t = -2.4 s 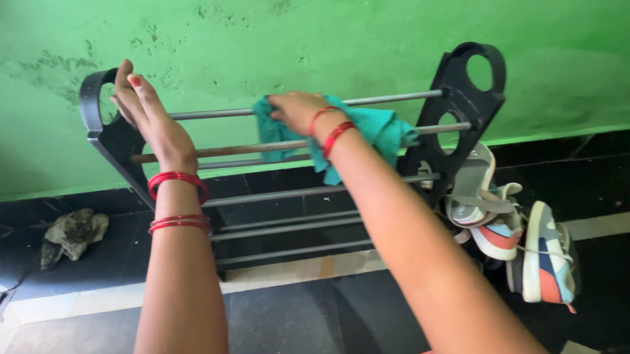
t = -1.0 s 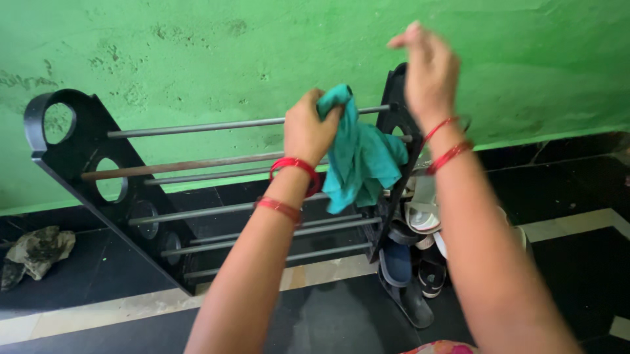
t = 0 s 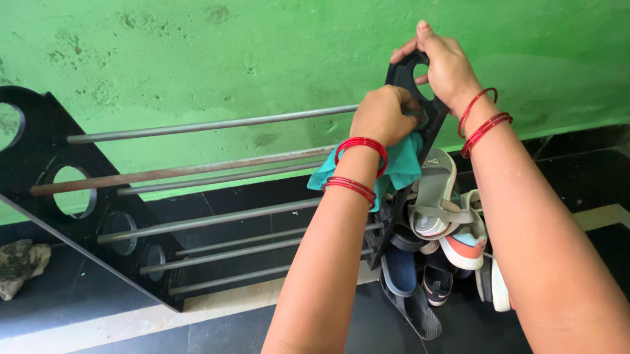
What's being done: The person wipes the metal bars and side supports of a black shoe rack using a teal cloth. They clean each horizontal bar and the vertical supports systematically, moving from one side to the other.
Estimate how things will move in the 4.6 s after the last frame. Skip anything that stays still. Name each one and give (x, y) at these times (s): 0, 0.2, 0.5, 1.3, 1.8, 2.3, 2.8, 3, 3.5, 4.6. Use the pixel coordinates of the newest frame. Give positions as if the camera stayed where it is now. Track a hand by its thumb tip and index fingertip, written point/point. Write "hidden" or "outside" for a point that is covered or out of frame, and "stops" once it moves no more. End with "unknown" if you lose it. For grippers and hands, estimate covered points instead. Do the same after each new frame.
teal cloth: (386, 162) (362, 165) (383, 164) (377, 141) (336, 167) (260, 197) (352, 177) (350, 183) (357, 192) (358, 196)
left hand: (418, 121)/(416, 111) (405, 115)/(403, 110) (407, 116)/(412, 109) (413, 155)/(417, 141) (344, 158)/(342, 134) (279, 187)/(258, 188) (377, 148)/(372, 138) (390, 164)/(383, 162) (394, 183)/(386, 182) (392, 192)/(392, 180)
right hand: (422, 26)/(399, 58) (422, 27)/(401, 59) (418, 28)/(398, 63) (418, 30)/(398, 62) (416, 35)/(399, 61) (469, 147)/(457, 127) (407, 201)/(405, 180) (392, 203)/(400, 179) stops

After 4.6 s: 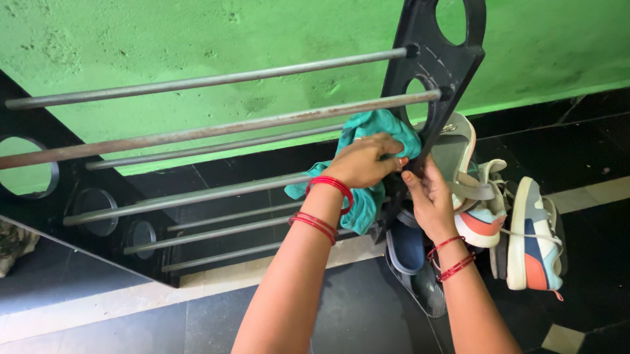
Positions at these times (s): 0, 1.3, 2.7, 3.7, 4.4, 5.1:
teal cloth: (362, 167) (247, 240) (361, 288) (197, 238) (183, 239) (346, 205)
left hand: (404, 162)/(403, 148) (242, 246)/(219, 216) (249, 261)/(215, 222) (65, 265)/(91, 234) (104, 243)/(95, 219) (127, 236)/(91, 220)
right hand: (406, 175)/(413, 147) (277, 237)/(280, 211) (369, 274)/(368, 272) (190, 246)/(188, 216) (163, 236)/(163, 229) (339, 208)/(333, 191)

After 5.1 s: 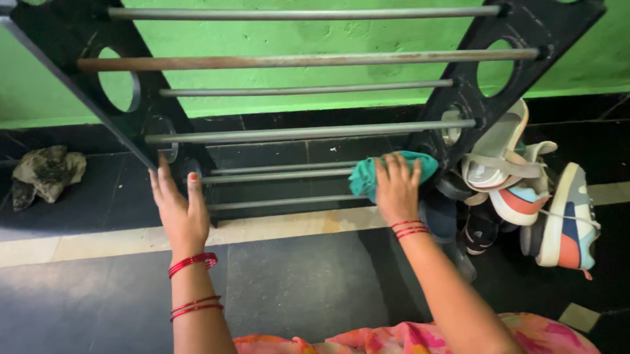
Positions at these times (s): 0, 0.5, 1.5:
teal cloth: (389, 174) (399, 173) (308, 159)
left hand: (191, 173)/(158, 155) (260, 188)/(217, 159) (309, 226)/(284, 170)
right hand: (381, 177)/(377, 159) (392, 185)/(403, 156) (278, 146)/(280, 133)

